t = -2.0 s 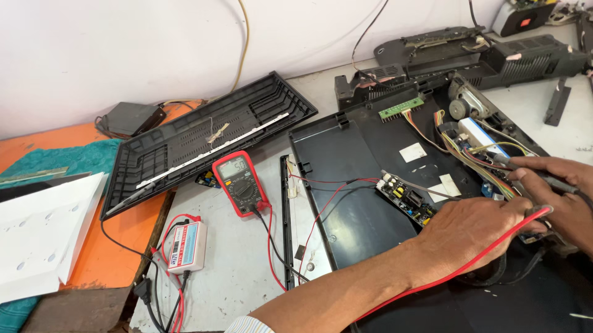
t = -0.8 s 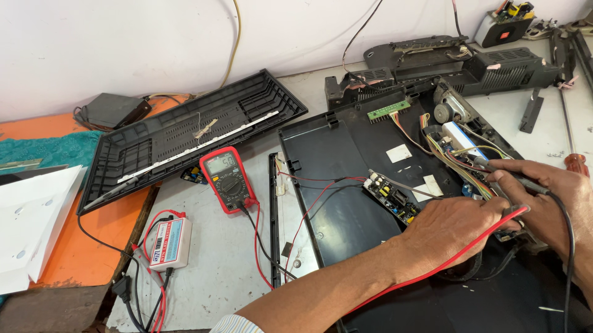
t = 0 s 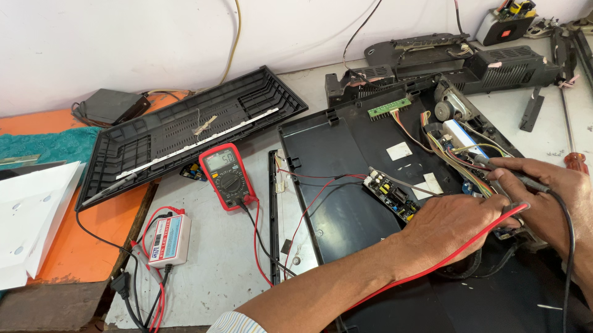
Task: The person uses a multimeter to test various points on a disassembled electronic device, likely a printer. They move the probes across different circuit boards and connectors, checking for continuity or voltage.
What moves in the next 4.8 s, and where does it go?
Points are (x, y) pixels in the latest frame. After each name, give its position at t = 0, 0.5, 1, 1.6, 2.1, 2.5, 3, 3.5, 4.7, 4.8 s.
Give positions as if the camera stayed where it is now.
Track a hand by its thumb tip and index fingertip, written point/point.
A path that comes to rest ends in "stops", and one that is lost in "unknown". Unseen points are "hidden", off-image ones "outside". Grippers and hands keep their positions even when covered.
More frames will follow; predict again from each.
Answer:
red-lead multimeter probe: (515, 207) (515, 207) (516, 205) (509, 198) (485, 180) (485, 175) (483, 176) (491, 182) (515, 200) (515, 199)
black-lead multimeter probe: (516, 177) (518, 176) (519, 175) (519, 174) (506, 166) (518, 160) (518, 161) (515, 160) stops
left hand: (503, 227)/(500, 209) (505, 225)/(497, 209) (506, 224)/(499, 206) (524, 225)/(493, 215) (508, 200)/(494, 196) (518, 194)/(490, 191) (514, 198)/(486, 199) (515, 203)/(485, 193) (516, 221)/(500, 205) (516, 221)/(501, 204)
right hand: (499, 176)/(500, 164) (499, 171)/(498, 160) (501, 174)/(502, 163) (498, 170)/(497, 157) (489, 164)/(490, 151) (498, 158)/(496, 142) (497, 158)/(495, 143) (496, 156)/(493, 143) (495, 161)/(492, 150) (495, 162)/(492, 151)

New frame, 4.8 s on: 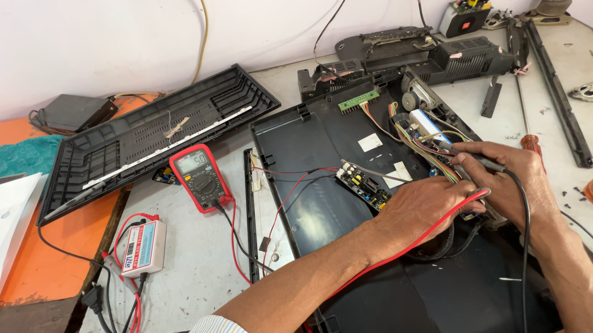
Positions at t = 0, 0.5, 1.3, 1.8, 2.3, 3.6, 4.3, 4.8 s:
red-lead multimeter probe: (480, 192) (478, 192) (477, 191) (461, 177) (457, 171) (457, 168) (449, 164) (455, 172)
left hand: (481, 214)/(468, 198) (480, 212)/(468, 196) (474, 205)/(481, 187) (475, 197)/(455, 185) (474, 193)/(441, 191) (478, 191)/(445, 193) (479, 184)/(463, 183) (485, 188)/(459, 185)
right hand: (461, 158)/(458, 147) (460, 157)/(456, 147) (458, 157)/(457, 148) (459, 153)/(458, 139) (459, 152)/(457, 138) (463, 151)/(460, 136) (467, 150)/(465, 137) (468, 149)/(465, 137)

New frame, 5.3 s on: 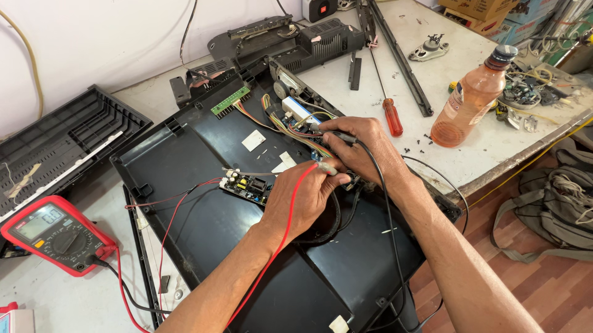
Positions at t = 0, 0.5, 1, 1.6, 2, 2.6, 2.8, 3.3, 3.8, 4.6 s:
red-lead multimeter probe: (327, 168) (320, 212) (322, 228) (325, 219) (327, 217) (332, 223) (334, 218) (339, 216) (336, 210) (300, 167)
left hand: (351, 178)/(335, 176) (341, 204)/(337, 195) (330, 216)/(343, 202) (333, 205)/(343, 194) (331, 205)/(343, 195) (328, 218)/(332, 207) (332, 212)/(332, 206) (335, 213)/(333, 207) (331, 221)/(336, 202) (323, 169)/(322, 158)

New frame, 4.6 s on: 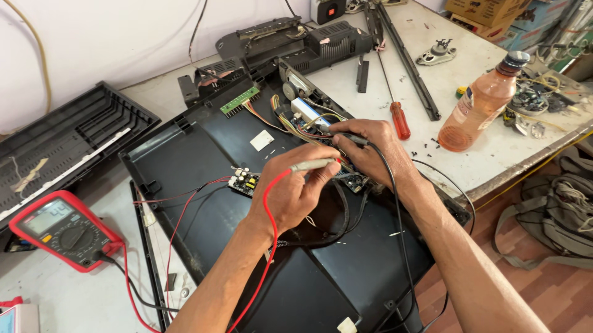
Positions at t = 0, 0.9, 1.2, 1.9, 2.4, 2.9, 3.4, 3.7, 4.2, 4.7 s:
red-lead multimeter probe: (313, 165) (291, 166) (230, 160) (24, 180) outside (2, 194) (10, 186) (29, 188) (175, 183) (178, 198)
black-lead multimeter probe: (349, 137) (349, 135) (348, 136) (348, 140) (355, 139) (373, 135) (357, 141) (356, 141) (358, 138) (351, 136)
left hand: (336, 166)/(335, 156) (320, 158)/(318, 158) (264, 141)/(266, 135) (51, 147)/(73, 146) (9, 177)/(47, 179) (21, 169)/(49, 183) (41, 161)/(63, 177) (66, 162)/(86, 167) (204, 177)/(213, 175) (211, 188)/(210, 178)
right hand: (337, 139)/(333, 127) (336, 139)/(333, 127) (334, 139)/(331, 127) (334, 142)/(332, 135) (346, 141)/(342, 130) (362, 138)/(358, 131) (346, 140)/(343, 134) (341, 140)/(337, 130) (344, 139)/(340, 130) (336, 138)/(334, 126)

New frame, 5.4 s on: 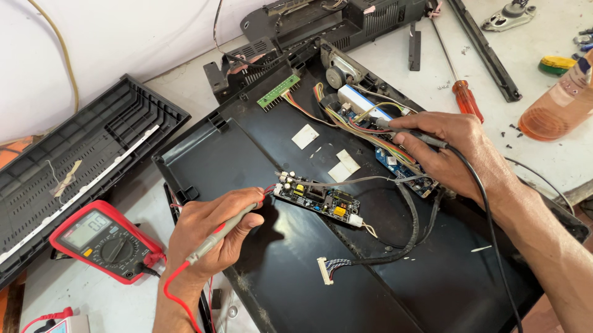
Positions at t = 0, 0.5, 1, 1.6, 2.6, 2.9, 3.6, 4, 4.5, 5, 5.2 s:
red-lead multimeter probe: (225, 228) (228, 222) (229, 217) (228, 218) (223, 218) (215, 214) (190, 174) (194, 173) (186, 176) stops
black-lead multimeter probe: (420, 137) (422, 133) (423, 132) (423, 132) (425, 132) (426, 131) (421, 124) (421, 124) (420, 118) (421, 111) (421, 112)
left hand: (265, 214)/(258, 199) (264, 210)/(257, 200) (262, 210)/(255, 201) (262, 210)/(253, 201) (259, 208)/(253, 197) (252, 202)/(249, 185) (212, 169)/(233, 169) (213, 172)/(232, 170) (201, 180)/(224, 174) (199, 181)/(221, 189) (200, 183)/(221, 189)
right hand: (399, 138)/(392, 123) (400, 137)/(394, 121) (400, 137)/(395, 120) (400, 138)/(396, 122) (399, 137)/(396, 121) (402, 138)/(399, 122) (404, 127)/(398, 118) (407, 128)/(400, 120) (414, 120)/(412, 117) (422, 118)/(420, 114) (420, 118)/(418, 114)

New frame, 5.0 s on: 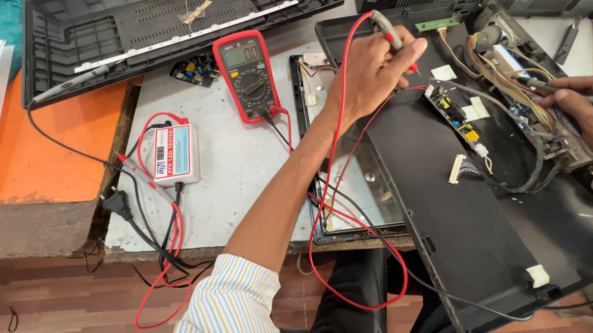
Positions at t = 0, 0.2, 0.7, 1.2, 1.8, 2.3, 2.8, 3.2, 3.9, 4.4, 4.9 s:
red-lead multimeter probe: (395, 40) (395, 39) (396, 40) (397, 40) (395, 44) (386, 52) (386, 54) (375, 57) (386, 86) (384, 103) (377, 99)
black-lead multimeter probe: (559, 91) (559, 91) (562, 92) (567, 93) (572, 95) outside (424, 184) stops
small black circuit board with yellow components: (455, 117) (455, 117) (455, 117) (455, 117) (455, 117) (455, 117) (455, 117) (455, 117) (455, 117) (440, 111) (436, 121)
black power cord with white plug: outside outside outside outside outside outside outside outside outside (579, 316) hidden
left hand: (422, 42)/(409, 66) (422, 43)/(410, 66) (422, 43)/(410, 66) (426, 43)/(411, 64) (424, 50)/(411, 61) (419, 51)/(406, 62) (415, 54)/(414, 53) (401, 58)/(402, 62) (408, 82)/(408, 72) (404, 95)/(406, 91) (394, 105)/(404, 98)
right hand: (561, 95)/(554, 94) (559, 94)/(554, 92) (559, 94)/(556, 92) (555, 93)/(550, 88) (552, 92)/(552, 82) (581, 97)/(583, 74) outside (578, 257)/(575, 246) outside (447, 116)/(475, 64) (434, 130)/(440, 95)

